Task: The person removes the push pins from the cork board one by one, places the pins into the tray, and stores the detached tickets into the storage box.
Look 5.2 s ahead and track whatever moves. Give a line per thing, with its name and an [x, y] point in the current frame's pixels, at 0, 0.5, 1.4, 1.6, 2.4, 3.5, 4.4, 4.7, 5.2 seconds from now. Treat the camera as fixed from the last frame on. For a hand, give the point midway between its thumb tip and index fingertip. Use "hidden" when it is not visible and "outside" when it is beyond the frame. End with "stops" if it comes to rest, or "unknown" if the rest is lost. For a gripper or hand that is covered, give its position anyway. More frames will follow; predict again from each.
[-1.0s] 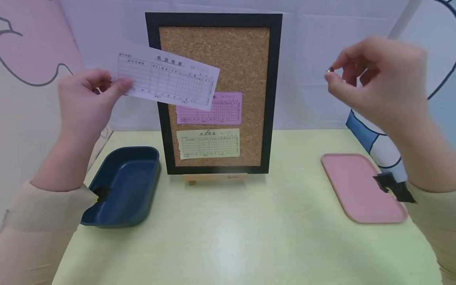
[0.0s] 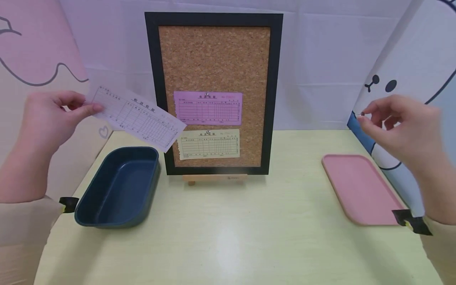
white paper ticket: [135, 114] [134, 130] [128, 159] [127, 164] [131, 177] [134, 188] stops
small metal push pin: [362, 115] [365, 129] [355, 150] [355, 156] [350, 169] [348, 181] [350, 182] stops
left hand: [94, 103] [94, 115] [105, 140] [107, 144] [117, 158] [127, 168] [129, 159] [131, 152] [136, 141]
right hand: [363, 117] [363, 133] [354, 152] [354, 156] [349, 170] [346, 182] [349, 184] [353, 183] [354, 172]

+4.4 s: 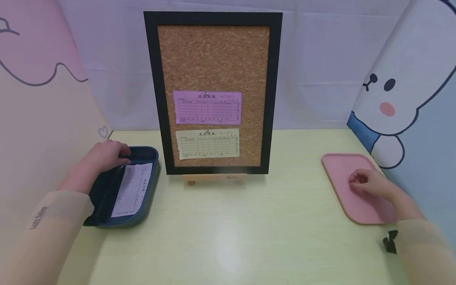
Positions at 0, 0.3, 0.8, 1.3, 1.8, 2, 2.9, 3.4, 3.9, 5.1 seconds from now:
left hand: [129, 159] [131, 151] [135, 141] [140, 131] [145, 126] [145, 123] [166, 116] [173, 111] [175, 102] [180, 99]
right hand: [349, 183] [353, 182] [353, 171] [348, 156] [334, 145] [326, 142] [286, 131] [263, 121] [242, 110] [217, 98]

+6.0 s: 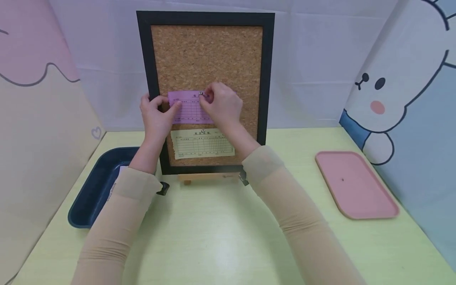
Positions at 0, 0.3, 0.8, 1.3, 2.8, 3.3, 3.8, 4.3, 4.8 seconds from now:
pink paper ticket: [202, 108] [202, 108] [202, 108] [201, 107] [202, 108] [201, 108] [197, 105] [190, 103] [184, 102]
small metal push pin: [202, 93] [202, 93] hidden hidden [205, 93] [213, 92] [231, 89] [250, 82] [267, 81]
left hand: [175, 102] [175, 102] [175, 102] [175, 102] [175, 102] [173, 103] [168, 100] [161, 98] [157, 96]
right hand: [203, 94] [203, 94] [201, 94] [201, 94] [204, 93] [212, 91] [232, 85] [253, 79] [269, 79]

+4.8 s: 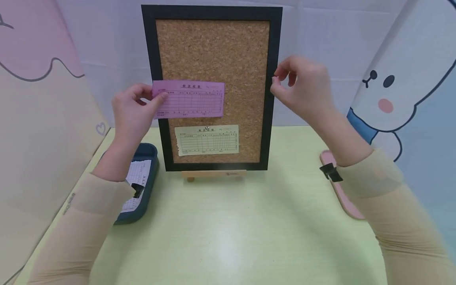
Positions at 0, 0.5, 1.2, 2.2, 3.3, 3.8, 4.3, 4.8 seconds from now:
pink paper ticket: [189, 99] [183, 101] [167, 114] [136, 142] [124, 163] [124, 172] [125, 177] [127, 184]
small metal push pin: [274, 78] [296, 83] [329, 98] [360, 122] [357, 153] [356, 164] [354, 169] [353, 173]
left hand: [162, 92] [154, 91] [134, 97] [113, 115] [116, 140] [119, 147] [124, 153] [126, 162]
right hand: [276, 76] [297, 81] [334, 97] [363, 124] [357, 154] [357, 163] [355, 169] [354, 174]

